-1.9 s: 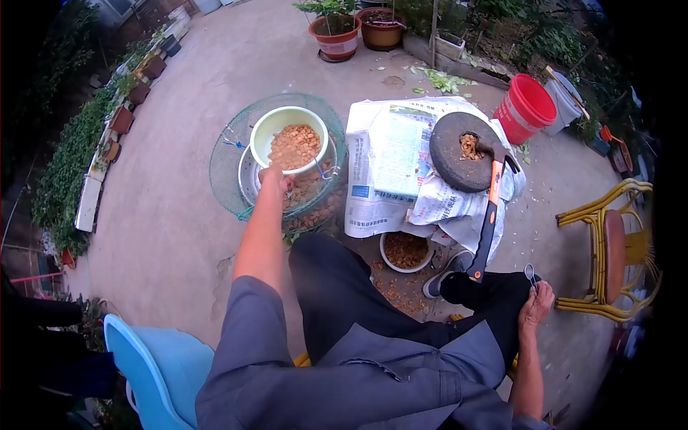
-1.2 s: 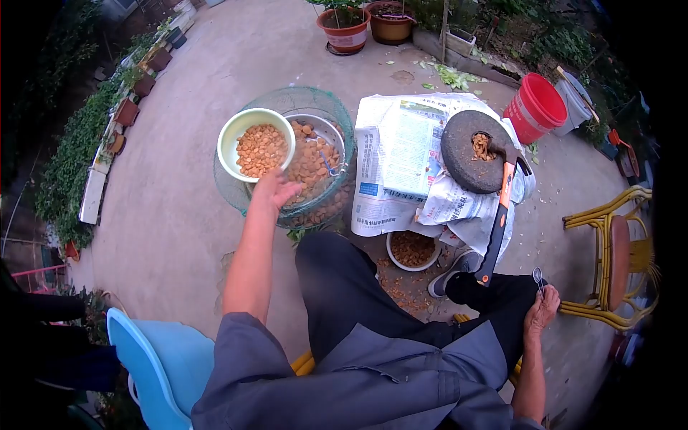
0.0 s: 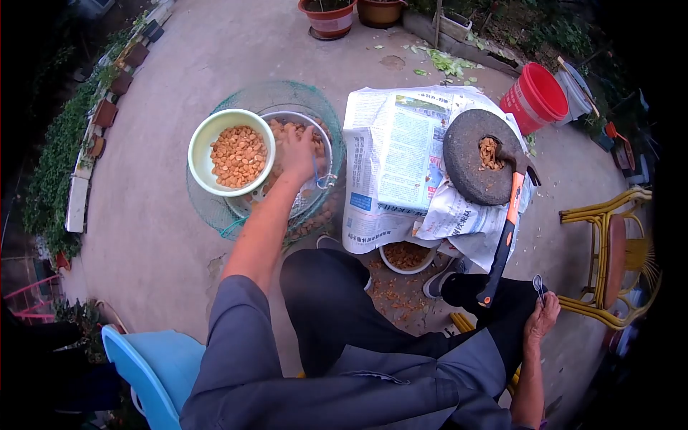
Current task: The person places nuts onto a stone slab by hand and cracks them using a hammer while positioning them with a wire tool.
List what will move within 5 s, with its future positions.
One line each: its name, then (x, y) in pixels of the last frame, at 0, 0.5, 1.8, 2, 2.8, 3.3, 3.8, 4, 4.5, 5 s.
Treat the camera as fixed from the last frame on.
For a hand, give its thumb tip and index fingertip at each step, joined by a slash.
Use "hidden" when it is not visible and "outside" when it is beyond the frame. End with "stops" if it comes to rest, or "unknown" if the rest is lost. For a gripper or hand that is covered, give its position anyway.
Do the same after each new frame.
coiled metal wire tool: (539, 287) (538, 289) (539, 292) (540, 292) (542, 296) (542, 298) (503, 302) (478, 303) (408, 286) (388, 282)
handful of brown nuts: (295, 140) (308, 146) (283, 164) (304, 139) (498, 146) (495, 150) stops
left hand: (317, 161)/(307, 129) (317, 165)/(319, 151) (289, 141)/(288, 144) (314, 119)/(311, 119) (507, 156)/(507, 141) (507, 142)/(500, 119) (508, 244)/(505, 239) (488, 325)/(494, 320) (405, 302)/(409, 309) (378, 299)/(384, 301)
right hand: (542, 301)/(545, 295) (542, 302)/(545, 298) (544, 306)/(546, 302) (543, 307)/(546, 302) (547, 309)/(550, 304) (546, 310)/(551, 307) (522, 314)/(517, 313) (468, 326)/(465, 328) (502, 295)/(513, 284) (495, 259)/(485, 254)

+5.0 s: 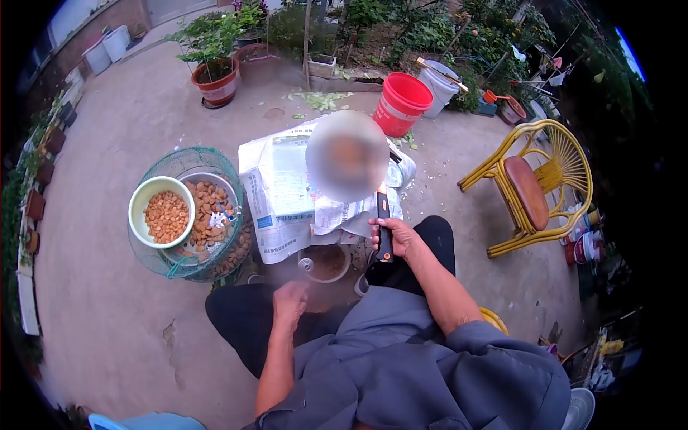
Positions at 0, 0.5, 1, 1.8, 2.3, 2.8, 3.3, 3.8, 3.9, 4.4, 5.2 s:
orange and black claw hammer: (383, 202) (385, 203) (401, 214) (414, 216) (402, 218) (404, 180) (409, 180) (402, 214) (403, 214) (403, 204) (401, 206)
coiled metal wire tool: (304, 270) (287, 277) (311, 240) (330, 199) (341, 176) (343, 175) (345, 173) (322, 173) (318, 173) (297, 173) (309, 172)
left hand: (302, 286)/(308, 286) (291, 290)/(298, 293) (314, 256)/(319, 258) (334, 190)/(336, 195) (326, 198)/(324, 194) (328, 195)/(325, 196) (329, 197)/(328, 198) (328, 180)/(322, 180) (325, 184)/(319, 183) (300, 194)/(293, 197) (336, 197)/(336, 189)
right hand: (378, 220)/(370, 222) (376, 230)/(383, 232) (400, 249)/(408, 251) (412, 248)/(417, 249) (405, 255)/(410, 256) (411, 215)/(415, 215) (416, 215)/(419, 215) (408, 251)/(408, 250) (407, 252)/(408, 253) (400, 232)/(404, 236) (401, 233)/(402, 234)

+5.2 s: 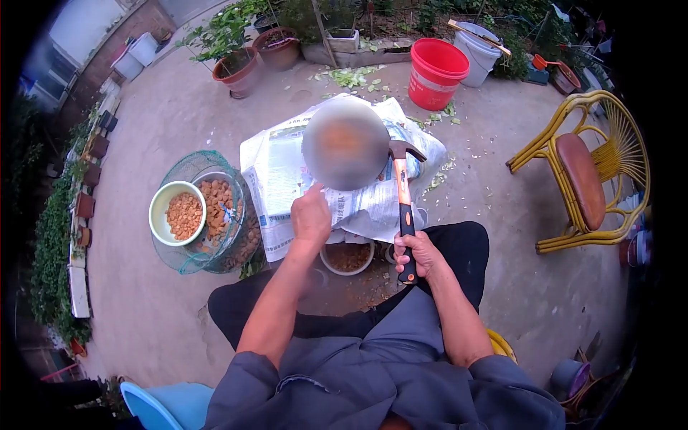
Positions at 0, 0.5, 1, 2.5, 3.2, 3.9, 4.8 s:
orange and black claw hammer: (404, 204) (404, 204) (403, 205) (403, 205) (404, 205) (404, 206) (387, 179)
coiled metal wire tool: (297, 170) (305, 168) (263, 167) (327, 172) (320, 176) (328, 172) (325, 169)
left hand: (321, 197)/(323, 188) (291, 193)/(292, 185) (264, 192)/(269, 186) (313, 195)/(318, 194) (309, 196)/(311, 194) (316, 192)/(320, 190) (313, 189)/(317, 189)
right hand: (397, 241)/(400, 241) (397, 240)/(401, 242) (395, 241)/(400, 242) (395, 243)/(399, 242) (396, 243)/(398, 240) (395, 242)/(399, 242) (398, 229)/(406, 227)

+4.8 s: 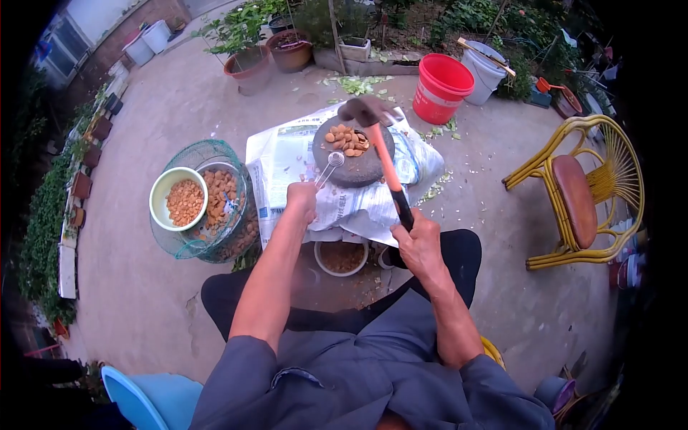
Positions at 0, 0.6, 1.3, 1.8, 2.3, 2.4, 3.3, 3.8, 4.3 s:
orange and black claw hammer: (391, 178) (396, 175) (439, 217) (435, 218) (434, 217) (435, 217) (432, 218) (413, 191) (382, 174)
coiled metal wire tool: (330, 168) (330, 167) (279, 157) (312, 164) (282, 139) (293, 134) (327, 166) stops
left hand: (317, 185)/(321, 186) (316, 186)/(319, 186) (276, 179)/(284, 177) (301, 185)/(305, 184) (279, 162)/(282, 163) (286, 155)/(290, 156) (312, 187)/(321, 186) (323, 188)/(329, 184) (319, 189)/(325, 183)
right hand: (398, 226)/(405, 225) (396, 223)/(404, 221) (428, 258)/(428, 252) (426, 261)/(431, 262) (425, 260)/(430, 262) (426, 260)/(429, 261) (425, 260)/(430, 262) (408, 239)/(413, 240) (389, 220)/(398, 217)

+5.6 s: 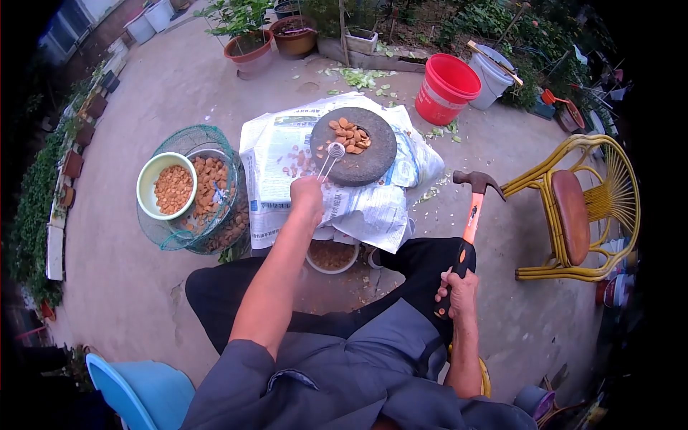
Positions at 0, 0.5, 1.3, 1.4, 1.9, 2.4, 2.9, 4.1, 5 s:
orange and black claw hammer: (469, 238) (469, 238) (432, 193) (392, 189) (371, 192) (433, 201) (467, 242) (460, 239) (454, 230)
coiled metal wire tool: (331, 159) (312, 152) (332, 164) (332, 164) (329, 168) (296, 159) (328, 157) (319, 140) (318, 153)
left hand: (318, 179)/(327, 179) (306, 178)/(315, 175) (317, 188)/(329, 184) (317, 187)/(327, 185) (317, 189)/(328, 186) (287, 180)/(295, 178) (316, 178)/(322, 179) (305, 154)/(308, 159) (304, 178)/(313, 175)
right hand: (447, 274)/(450, 276) (446, 273)/(451, 276) (416, 245)/(420, 245) (395, 237)/(402, 236) (388, 234)/(397, 232) (423, 249)/(428, 250) (449, 282)/(451, 284) (445, 280)/(449, 282) (439, 275)/(443, 275)

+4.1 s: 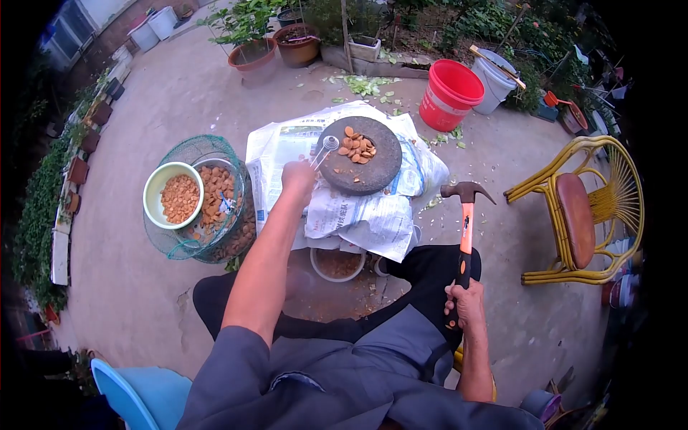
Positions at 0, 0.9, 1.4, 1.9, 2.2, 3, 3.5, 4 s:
orange and black claw hammer: (466, 247) (459, 239) (366, 181) (368, 179) (366, 185) (424, 197) (471, 253) (471, 248)
coiled metal wire tool: (325, 150) (324, 164) (324, 162) (328, 163) (327, 164) (293, 165) (291, 153) (337, 158)
left hand: (310, 164)/(314, 169) (310, 189)/(319, 185) (309, 181)/(316, 181) (314, 186)/(315, 187) (309, 178)/(311, 180) (289, 182)/(296, 177) (291, 178)/(298, 178) (326, 178)/(332, 180)
right hand: (451, 288)/(455, 290) (444, 283)/(448, 284) (385, 227)/(394, 225) (384, 227)/(394, 225) (386, 231)/(395, 227) (416, 245)/(423, 246) (454, 290)/(458, 292) (454, 287)/(459, 287)

